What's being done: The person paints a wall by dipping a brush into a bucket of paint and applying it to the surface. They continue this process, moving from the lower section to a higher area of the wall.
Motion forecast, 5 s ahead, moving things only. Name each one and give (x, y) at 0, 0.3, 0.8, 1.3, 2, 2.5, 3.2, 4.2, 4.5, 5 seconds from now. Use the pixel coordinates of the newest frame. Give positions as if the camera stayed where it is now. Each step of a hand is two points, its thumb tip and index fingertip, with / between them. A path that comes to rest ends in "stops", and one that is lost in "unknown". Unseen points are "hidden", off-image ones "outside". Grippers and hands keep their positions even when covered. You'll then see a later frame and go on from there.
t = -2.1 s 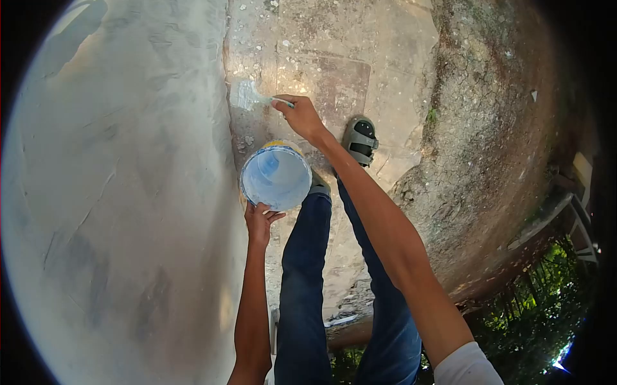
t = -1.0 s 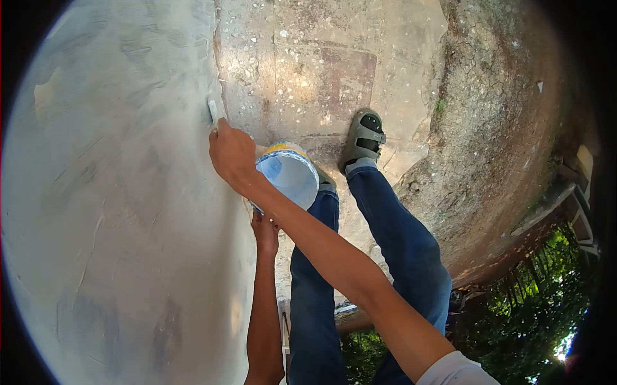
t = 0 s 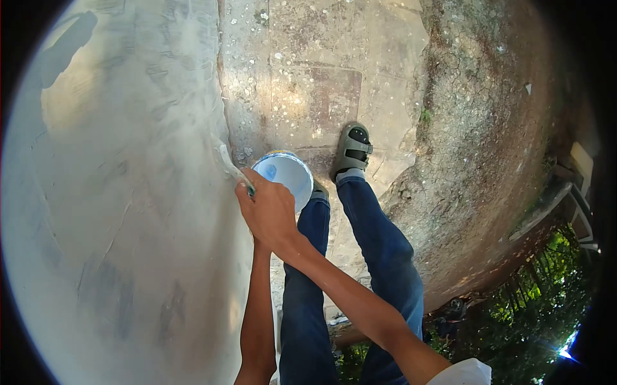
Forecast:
small white paint bucket: (284, 179) (287, 179) (334, 161) (346, 160) (282, 181) (282, 191) (286, 189) (283, 191) stops
wide paintbrush: (230, 165) (319, 189) (335, 154) (354, 187) (272, 124) (187, 150) (192, 158) (172, 118) (99, 163) (329, 233)
left hand: (268, 211)/(262, 200) (272, 210)/(267, 195) (309, 207)/(280, 170) (324, 212)/(302, 177) (275, 221)/(264, 202) (262, 228)/(254, 214) (270, 226)/(256, 212) (265, 219)/(251, 201) (265, 231)/(259, 212) (262, 227)/(253, 206)
right hand: (242, 185)/(245, 174) (349, 215)/(346, 196) (339, 188)/(342, 166) (379, 203)/(365, 185) (328, 127)/(310, 129) (199, 174)/(205, 163) (206, 184)/(214, 180) (171, 152)/(184, 150) (109, 220)/(119, 199) (371, 255)/(363, 235)

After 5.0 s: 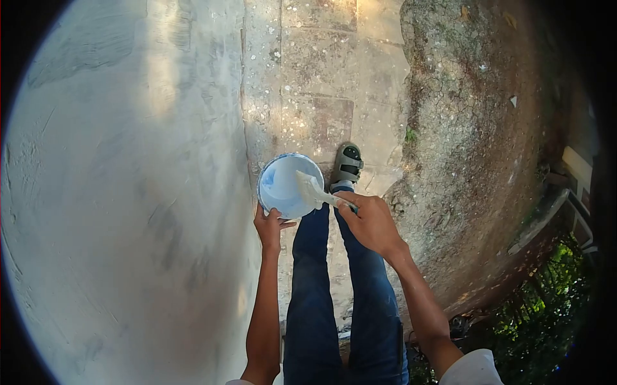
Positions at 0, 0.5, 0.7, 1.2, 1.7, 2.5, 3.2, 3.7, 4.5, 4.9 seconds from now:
small white paint bucket: (290, 187) (312, 181) (311, 178) (297, 181) (293, 193) (286, 200) (286, 201) (288, 198) (309, 186) (303, 189)
wide paintbrush: (318, 193) (307, 174) (299, 189) (307, 188) (229, 144) (186, 175) (170, 239) (223, 269) (303, 193) (303, 206)
left hand: (276, 209)/(269, 197) (294, 209)/(284, 190) (293, 207)/(282, 186) (284, 210)/(278, 194) (274, 222)/(269, 213) (274, 225)/(270, 215) (274, 229)/(268, 215) (274, 226)/(270, 213) (290, 216)/(279, 195) (285, 217)/(277, 197)
right hand: (341, 204)/(339, 197) (306, 199)/(311, 185) (308, 201)/(309, 189) (346, 196)/(333, 192) (238, 163)/(242, 150) (181, 214)/(193, 196) (176, 299)/(181, 269) (264, 310)/(256, 273) (309, 214)/(314, 207) (336, 211)/(324, 211)

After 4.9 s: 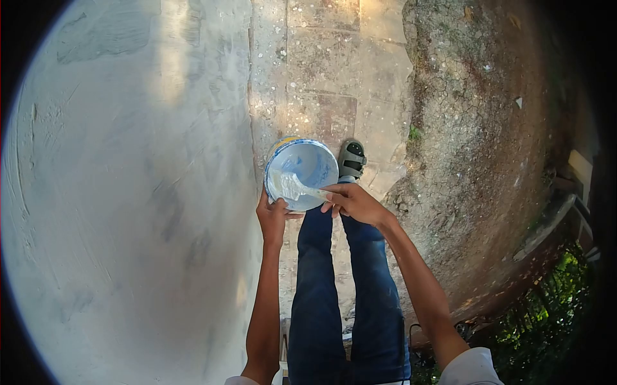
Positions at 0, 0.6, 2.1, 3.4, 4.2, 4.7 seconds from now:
small white paint bucket: (301, 174) (283, 188) (290, 191) (287, 189) (286, 189) (290, 185)
wide paintbrush: (300, 190) (274, 157) (187, 223) (214, 116) (202, 148) (252, 176)
left hand: (283, 200)/(276, 182) (270, 214)/(266, 203) (276, 216)/(271, 203) (272, 214)/(263, 206) (273, 211)/(268, 200) (264, 215)/(266, 202)
right hand: (331, 194)/(320, 195) (298, 173)/(299, 165) (204, 271)/(209, 251) (218, 138)/(223, 138) (203, 195)/(214, 171) (263, 211)/(269, 203)

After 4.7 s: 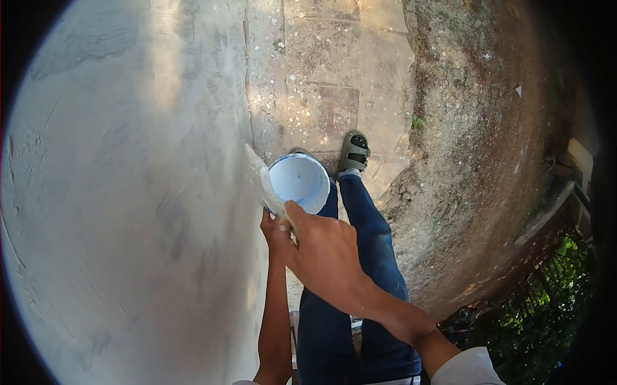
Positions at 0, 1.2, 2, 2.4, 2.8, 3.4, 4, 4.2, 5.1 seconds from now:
small white paint bucket: (298, 185) (304, 165) (294, 176) (297, 174) (295, 178) (298, 177) (298, 178) (302, 177) (297, 170)
wide paintbrush: (268, 189) (310, 171) (208, 123) (220, 112) (210, 126) (184, 177) (297, 182) (314, 180) (310, 177)
left hand: (272, 217)/(273, 203) (288, 192)/(282, 174) (274, 200)/(268, 191) (280, 197)/(274, 191) (281, 202)/(276, 190) (283, 202)/(279, 190) (283, 204)/(277, 189) (285, 203)/(277, 186) (282, 197)/(276, 181)
right hand: (284, 227)/(289, 217) (337, 181)/(333, 172) (217, 156)/(225, 155) (223, 129)/(231, 132) (211, 161)/(224, 151) (189, 231)/(201, 202) (311, 217)/(317, 204) (322, 207)/(328, 197) (342, 190)/(334, 179)

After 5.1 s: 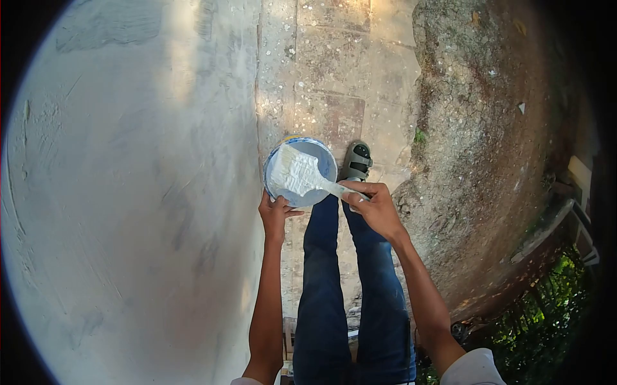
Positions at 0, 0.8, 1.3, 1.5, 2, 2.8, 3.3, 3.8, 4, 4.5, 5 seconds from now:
small white paint bucket: (301, 173) (303, 185) (301, 188) (301, 188) (306, 190) (306, 191) (308, 191) (310, 193) (313, 195) (314, 198) (306, 192)
wide paintbrush: (313, 179) (220, 141) (230, 156) (198, 176) (234, 134) (176, 164) (177, 212) (195, 206) (214, 227) (223, 183) (326, 201)
left hand: (285, 198)/(280, 183) (283, 211)/(282, 199) (285, 212)/(281, 199) (286, 213)/(283, 199) (285, 213)/(281, 200) (289, 214)/(285, 199) (292, 215)/(288, 199) (295, 217)/(290, 201) (296, 218)/(291, 202) (298, 221)/(291, 204) (292, 214)/(287, 201)
right hand: (344, 193)/(337, 183) (217, 188)/(228, 175) (222, 203)/(240, 180) (197, 224)/(213, 202) (230, 166)/(243, 156) (181, 226)/(196, 194) (185, 273)/(198, 244) (201, 263)/(209, 236) (233, 283)/(239, 253) (224, 220)/(232, 207) (330, 224)/(335, 220)

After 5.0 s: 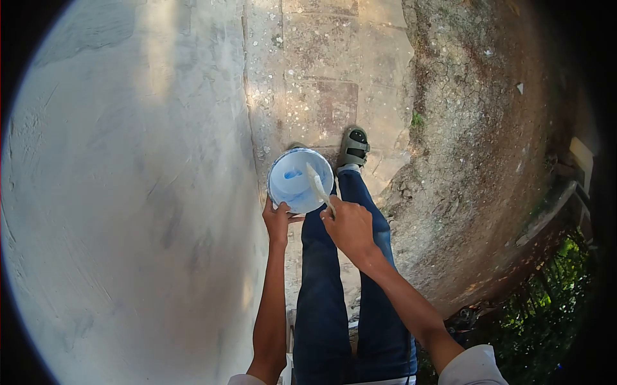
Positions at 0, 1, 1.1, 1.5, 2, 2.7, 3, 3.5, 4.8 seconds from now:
wide paintbrush: (319, 188) (300, 189) (297, 186) (221, 178) (214, 178) (207, 227) (199, 212) (210, 173) (201, 294)
left hand: (286, 204)/(281, 191) (281, 205)/(275, 190) (281, 206)/(275, 191) (284, 216)/(272, 202) (282, 213)/(279, 200) (284, 211)/(278, 198) (285, 211)/(279, 197) (286, 211)/(281, 198) (291, 217)/(283, 200)
right hand: (324, 213)/(330, 208) (328, 202)/(323, 195) (328, 201)/(321, 194) (232, 204)/(237, 188) (222, 206)/(228, 189) (222, 271)/(225, 248) (207, 257)/(211, 237) (214, 210)/(221, 192) (240, 340)/(234, 310)

